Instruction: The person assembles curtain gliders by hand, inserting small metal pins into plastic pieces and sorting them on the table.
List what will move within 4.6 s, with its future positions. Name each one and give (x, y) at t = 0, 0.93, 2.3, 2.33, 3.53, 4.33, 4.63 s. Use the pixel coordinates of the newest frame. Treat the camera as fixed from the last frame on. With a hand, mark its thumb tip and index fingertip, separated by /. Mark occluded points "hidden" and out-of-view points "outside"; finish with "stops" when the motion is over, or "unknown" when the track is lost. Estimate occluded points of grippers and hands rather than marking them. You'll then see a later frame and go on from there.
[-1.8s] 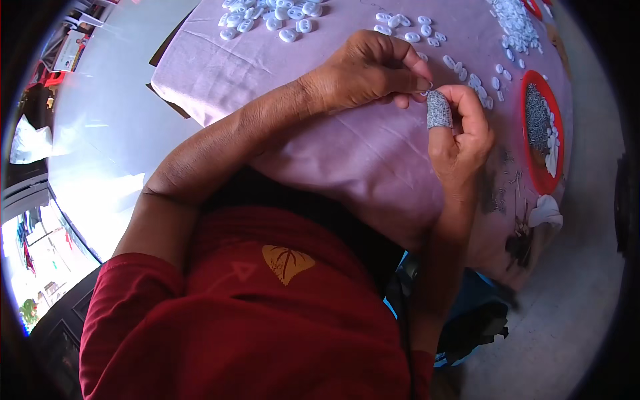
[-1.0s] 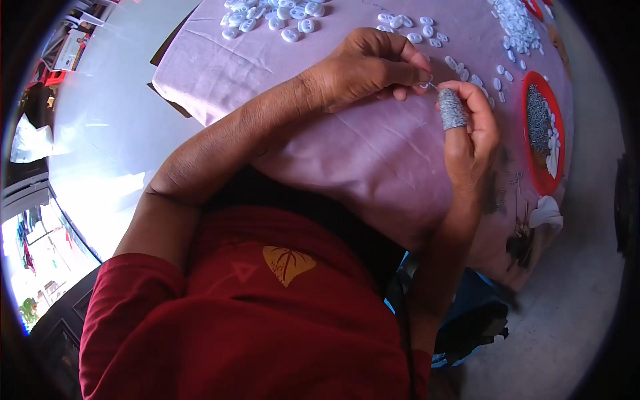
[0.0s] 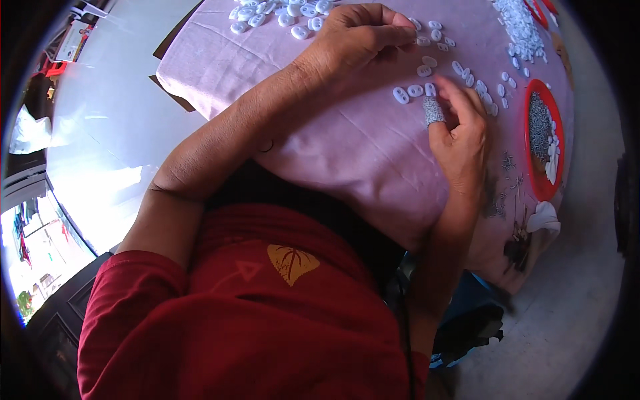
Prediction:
small white plastic insert: (413, 28) (436, 81) (437, 85) (437, 85) (441, 85) (440, 86) (438, 81)
white oval two-hole plastic piece: (431, 90) (446, 85) (448, 92) (448, 92) (444, 91) (440, 90) (445, 80)
left hand: (412, 30)/(413, 35) (432, 72)/(441, 73) (436, 83)/(435, 84) (437, 83)/(436, 83) (435, 82)/(438, 82) (434, 85)/(436, 84) (436, 76)/(436, 76)
right hand: (447, 107)/(442, 79) (455, 99)/(456, 77) (456, 106)/(454, 85) (455, 106)/(453, 85) (454, 107)/(449, 83) (453, 112)/(445, 84) (446, 95)/(448, 71)

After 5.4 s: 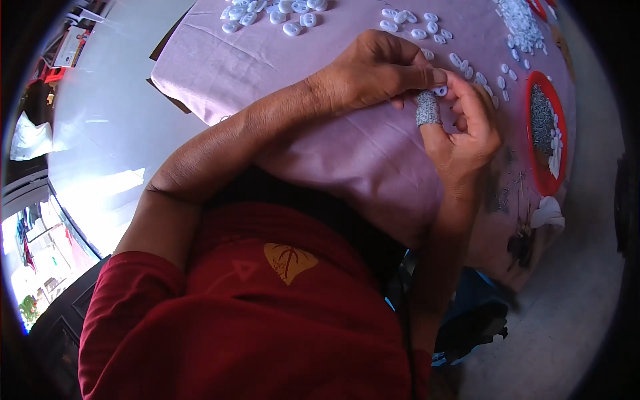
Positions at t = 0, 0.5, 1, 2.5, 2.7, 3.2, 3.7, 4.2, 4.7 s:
white oval two-hole plastic piece: (439, 90) (436, 90) (433, 95) (445, 83) (440, 72) (423, 44) hidden hidden hidden
left hand: (438, 79)/(436, 88) (437, 78)/(433, 88) (431, 83)/(421, 94) (439, 64)/(439, 69) (436, 70)/(437, 69) (421, 23)/(433, 34) outside outside (381, 74)/(390, 61)
right hand: (434, 99)/(443, 73) (427, 97)/(441, 74) (429, 97)/(436, 75) (445, 91)/(452, 76) (441, 89)/(445, 76) (500, 152)/(501, 135) (483, 158)/(481, 135) (488, 164)/(490, 149) (485, 195)/(485, 176)

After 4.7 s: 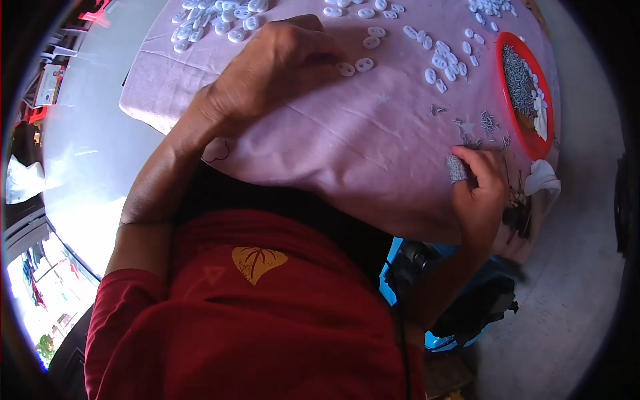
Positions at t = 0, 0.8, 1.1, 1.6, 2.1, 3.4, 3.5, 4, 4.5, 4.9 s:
small white plastic insert: hidden hidden (401, 7) (411, 20) (415, 48) (380, 40) (379, 41) (387, 50) (390, 54) (390, 54)
small metal pin: hidden hidden (436, 56) (428, 49) (417, 55) (378, 49) (378, 51) hidden hidden hidden
left hand: (332, 62)/(340, 47) (408, 32)/(412, 23) (391, 17)/(392, 12) (405, 24)/(408, 22) (404, 48)/(410, 44) (371, 42)/(376, 38) (370, 44)/(376, 39) (382, 54)/(383, 50) (382, 58)/(386, 54) (383, 59)/(386, 55)
right hand: (468, 170)/(464, 149) (433, 67)/(429, 51) (445, 74)/(439, 50) (442, 64)/(434, 42) (432, 69)/(425, 44) (410, 82)/(405, 68) (407, 81)/(404, 67) (407, 74)/(407, 65) (403, 73)/(407, 66) (402, 72)/(406, 64)

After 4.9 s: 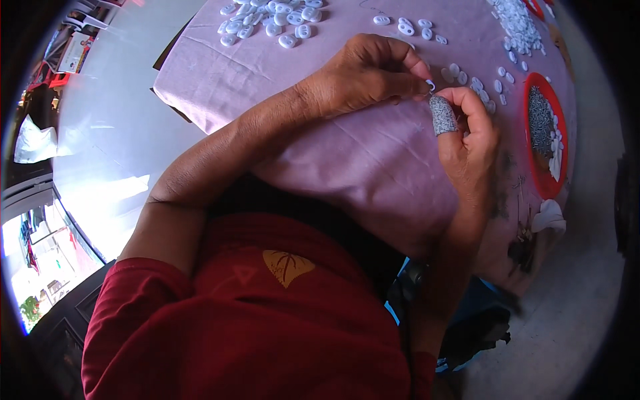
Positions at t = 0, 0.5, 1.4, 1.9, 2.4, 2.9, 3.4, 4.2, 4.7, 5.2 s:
small white plastic insert: (430, 86) (428, 90) (429, 88) (415, 51) (420, 60) (430, 73) (431, 71) (433, 77) (434, 84) (434, 83)
white oval two-hole plastic piece: hidden hidden hidden hidden hidden (459, 87) (464, 94) (445, 90) (441, 90) (440, 91)
small metal pin: (432, 94) (430, 95) (431, 93) (433, 90) (435, 87) (436, 84) (436, 81) hidden hidden hidden
left hand: (423, 90)/(426, 86) (421, 93)/(423, 88) (422, 90)/(425, 87) (414, 62)/(417, 60) (416, 60)/(419, 59) (419, 78)/(424, 75) (424, 72)/(428, 72) (424, 78)/(429, 78) (427, 83)/(431, 84) (424, 84)/(432, 83)
right hand: (438, 104)/(443, 97) (435, 105)/(437, 97) (439, 104)/(440, 97) (468, 95)/(461, 75) (449, 99)/(447, 78) (463, 100)/(457, 76) (472, 104)/(464, 78) (450, 106)/(448, 78) stops

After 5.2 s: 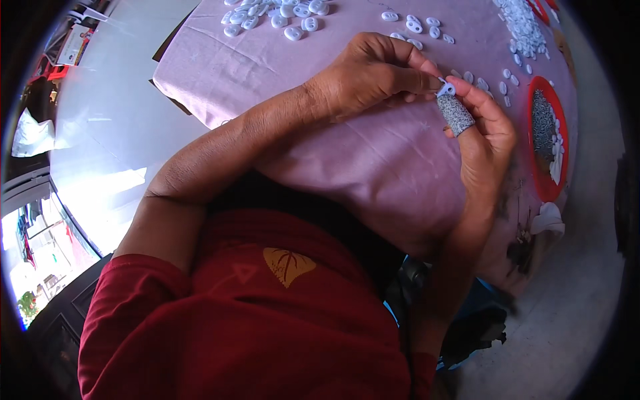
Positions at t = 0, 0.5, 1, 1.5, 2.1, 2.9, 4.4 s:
left hand: (432, 83)/(440, 82) (434, 88)/(437, 86) (435, 75)/(442, 79) (438, 76)/(443, 86) (438, 86)/(441, 93) (437, 90)/(434, 96) (437, 75)/(441, 88)
right hand: (452, 104)/(452, 77) (447, 104)/(446, 79) (444, 99)/(450, 68) (439, 102)/(451, 76) (439, 105)/(448, 75) (432, 103)/(444, 83) (445, 103)/(454, 80)

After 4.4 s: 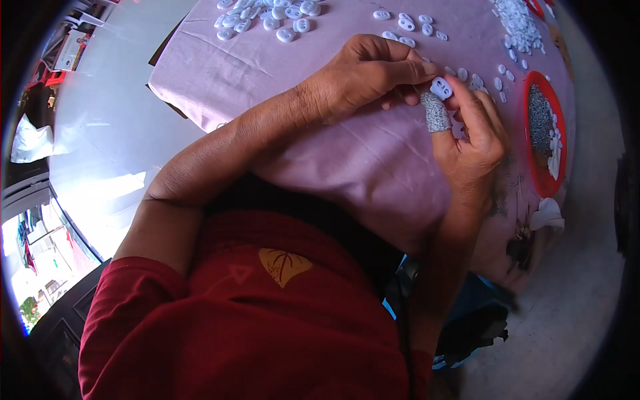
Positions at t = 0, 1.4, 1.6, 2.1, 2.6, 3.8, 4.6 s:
left hand: (430, 73)/(434, 86) (428, 103)/(434, 91) (420, 98)/(429, 85) (404, 81)/(422, 60) (433, 32)/(435, 23) (515, 29)/(514, 23) (448, 116)/(471, 107)
right hand: (439, 100)/(447, 77) (482, 145)/(483, 127) (477, 149)/(476, 130) (481, 145)/(486, 138) (482, 139)/(489, 134) (458, 152)/(468, 142) (478, 139)/(486, 133)

